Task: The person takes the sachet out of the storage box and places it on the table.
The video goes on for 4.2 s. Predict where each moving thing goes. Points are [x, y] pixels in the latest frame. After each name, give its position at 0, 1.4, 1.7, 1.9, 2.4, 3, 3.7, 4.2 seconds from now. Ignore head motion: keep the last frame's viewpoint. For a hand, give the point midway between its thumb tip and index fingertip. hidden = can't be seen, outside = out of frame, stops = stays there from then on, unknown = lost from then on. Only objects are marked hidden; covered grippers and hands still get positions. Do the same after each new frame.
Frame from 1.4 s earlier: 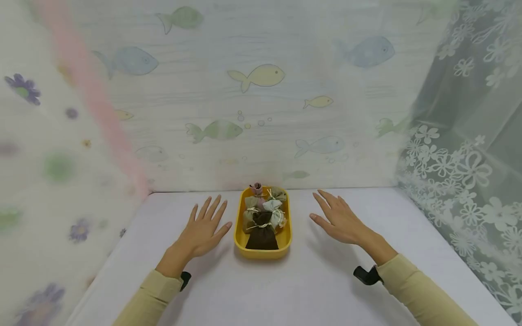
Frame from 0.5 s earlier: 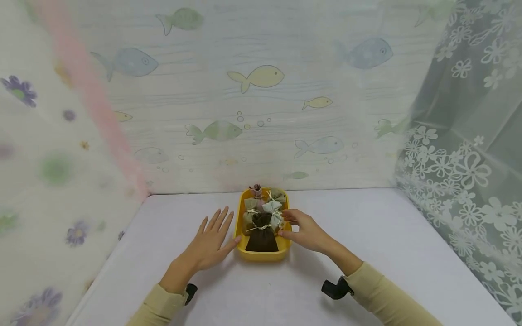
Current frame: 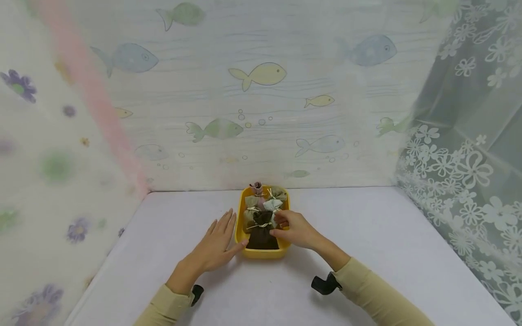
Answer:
dark brown sachet: [262, 234] [263, 235] [265, 232] [266, 226] [272, 215] [287, 209] [302, 201] [312, 200]
right hand: [269, 224] [259, 228] [261, 222] [263, 216] [269, 204] [286, 202] [301, 194] [311, 192]

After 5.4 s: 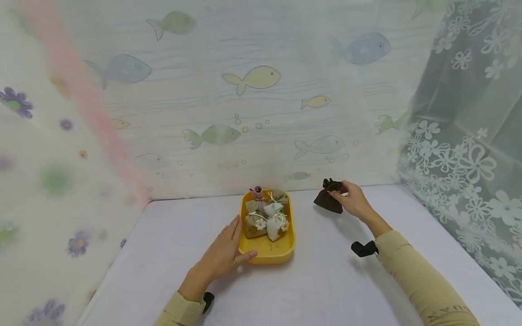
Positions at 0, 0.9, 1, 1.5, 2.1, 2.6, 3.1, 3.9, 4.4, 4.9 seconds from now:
right hand: [329, 191] [337, 194] [338, 195] [338, 198] [326, 201] [312, 207] [294, 211] [273, 211] [269, 214] [269, 215]

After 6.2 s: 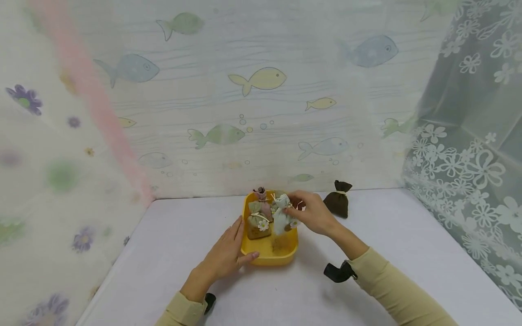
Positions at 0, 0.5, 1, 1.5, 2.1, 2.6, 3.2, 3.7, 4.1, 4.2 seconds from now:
white sachet with flower: [282, 217] [300, 212] [314, 207] [313, 205] stops
right hand: [281, 205] [298, 202] [313, 197] [313, 194] [308, 196] [316, 196] [309, 199] [292, 206] [277, 213] [275, 214]

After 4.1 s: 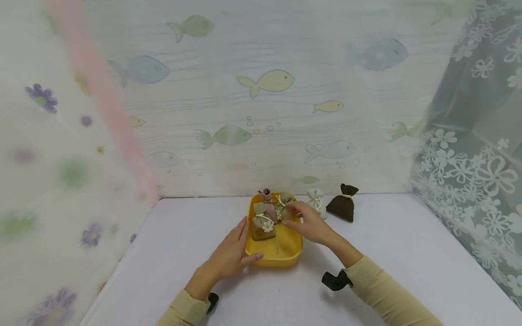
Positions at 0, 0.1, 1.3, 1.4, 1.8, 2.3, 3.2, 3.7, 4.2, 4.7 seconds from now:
tan burlap sachet with flower: [263, 224] [263, 224] [263, 224] [263, 224] [261, 223] [262, 223] [263, 223] [273, 220] [287, 219] [308, 218]
right hand: [282, 214] [280, 215] [262, 214] [261, 214] [258, 217] [258, 218] [259, 216] [270, 214] [286, 214] [306, 214]

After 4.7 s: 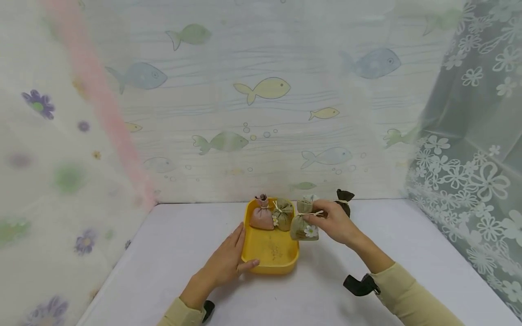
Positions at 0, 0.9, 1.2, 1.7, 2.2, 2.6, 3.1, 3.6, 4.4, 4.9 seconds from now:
tan burlap sachet with flower: [304, 224] [332, 220] stops
right hand: [303, 220] [329, 212] [333, 212] [334, 215] [335, 216] [335, 216] [340, 216] [344, 218] [329, 220] [301, 221]

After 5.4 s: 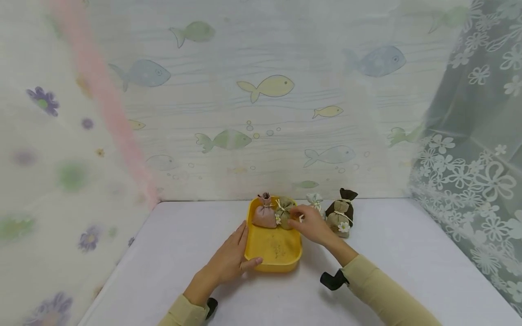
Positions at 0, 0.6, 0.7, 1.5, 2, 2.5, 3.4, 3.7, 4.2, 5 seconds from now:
olive burlap sachet with flower: [285, 214] [284, 213] [284, 213] [284, 214] [285, 214] [290, 214] [312, 219] [315, 223] [317, 233] [317, 233]
right hand: [286, 217] [284, 209] [283, 209] [284, 210] [287, 206] [293, 205] [317, 213] [320, 216] [321, 224] [321, 223]

